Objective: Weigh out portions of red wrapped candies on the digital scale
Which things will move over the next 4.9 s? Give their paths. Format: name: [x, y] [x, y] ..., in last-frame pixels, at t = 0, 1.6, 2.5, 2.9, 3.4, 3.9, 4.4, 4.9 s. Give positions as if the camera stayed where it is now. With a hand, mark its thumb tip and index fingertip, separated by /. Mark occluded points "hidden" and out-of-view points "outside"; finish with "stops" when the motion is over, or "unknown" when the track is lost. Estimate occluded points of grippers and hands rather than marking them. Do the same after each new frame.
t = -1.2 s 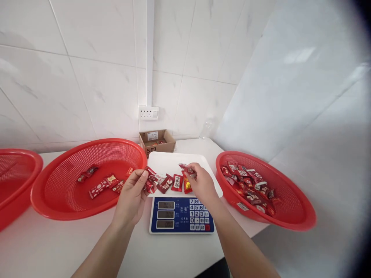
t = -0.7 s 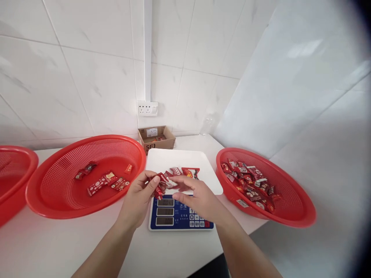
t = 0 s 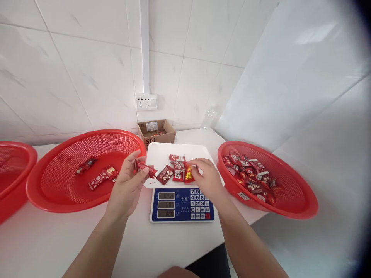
red plastic basket: [87, 170] [87, 170] hidden hidden outside outside stops
red plastic basket: [13, 174] [13, 174] [13, 174] [13, 174] [13, 174] [58, 168] [95, 163] [96, 166]
small bunch of red candies: [146, 169] [188, 219] hidden hidden hidden hidden hidden hidden
left hand: [148, 166]/[141, 152] [188, 231]/[193, 194] unknown
right hand: [194, 167]/[186, 164] [189, 216]/[194, 224] [227, 199]/[229, 191] [220, 194]/[219, 187] [221, 193]/[220, 188] stops

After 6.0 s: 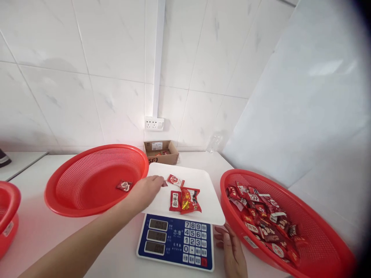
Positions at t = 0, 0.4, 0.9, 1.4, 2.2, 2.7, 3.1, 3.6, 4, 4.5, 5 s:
red candy packet with white lettering: [164, 184] [127, 178] stops
red and yellow candy packet: [190, 200] [190, 200] [190, 200] [190, 200] [148, 162] [93, 188] stops
red and white candy packet: [175, 181] [175, 181] [175, 181] [175, 181] [175, 181] [169, 180] [100, 187] stops
left hand: [156, 184]/[162, 185] [166, 195]/[169, 187] [170, 202]/[172, 206] [128, 208]/[133, 201] [127, 218]/[118, 197] [124, 213]/[116, 194] [125, 213]/[119, 195] [128, 212]/[122, 194] stops
right hand: [225, 232]/[222, 225] [225, 231]/[222, 225] [225, 232]/[222, 225] [219, 234]/[217, 225] [163, 157]/[159, 154] [177, 186]/[172, 180] [148, 162]/[150, 150] [243, 211]/[246, 208] unknown

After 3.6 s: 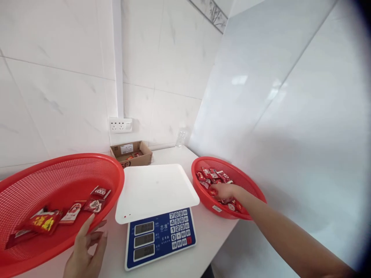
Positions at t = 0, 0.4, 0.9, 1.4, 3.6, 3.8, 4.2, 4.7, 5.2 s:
small orange-red candy packet: hidden hidden hidden [151, 182] [167, 205] stops
narrow red candy packet: hidden hidden hidden [161, 184] [158, 200] stops
handful of red wrapped candies: hidden hidden hidden hidden hidden [220, 191] [184, 185] [174, 191] [163, 191]

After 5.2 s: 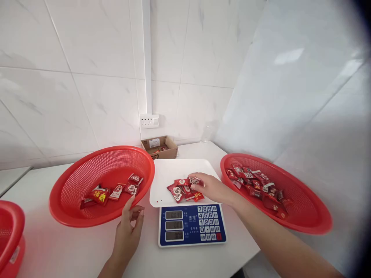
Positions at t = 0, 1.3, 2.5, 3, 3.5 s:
handful of red wrapped candies: [191, 183] [183, 183] [192, 187] stops
left hand: [142, 212]/[133, 196] [142, 212]/[133, 197] [145, 214]/[137, 196] [136, 222]/[117, 211] [147, 224]/[139, 205]
right hand: [192, 184]/[186, 177] [178, 195]/[174, 181] [257, 202]/[252, 206] [261, 203]/[264, 210] [265, 194]/[263, 198]

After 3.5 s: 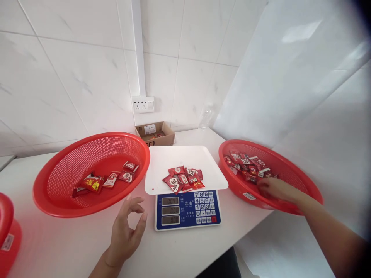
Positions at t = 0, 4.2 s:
left hand: [143, 212]/[133, 195] [143, 204]/[135, 185]
right hand: [263, 180]/[260, 184] [246, 174]/[248, 178]

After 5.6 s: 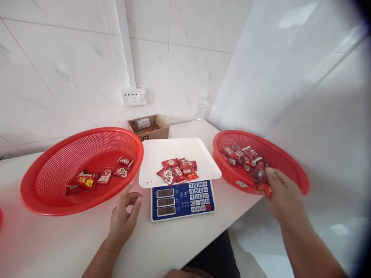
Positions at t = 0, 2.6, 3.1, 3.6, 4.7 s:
red plastic basket: outside outside outside [44, 194] [59, 186]
handful of red wrapped candies: [262, 178] [238, 162] [240, 164] [237, 161] [237, 159]
left hand: [139, 198]/[132, 181] [58, 190]/[15, 174] [67, 194]/[33, 180] [101, 196]/[103, 189] [183, 169]/[175, 161]
right hand: [263, 167]/[258, 176] [228, 161]/[228, 160] [230, 162]/[229, 161] [227, 162]/[225, 159] [227, 158]/[223, 157]

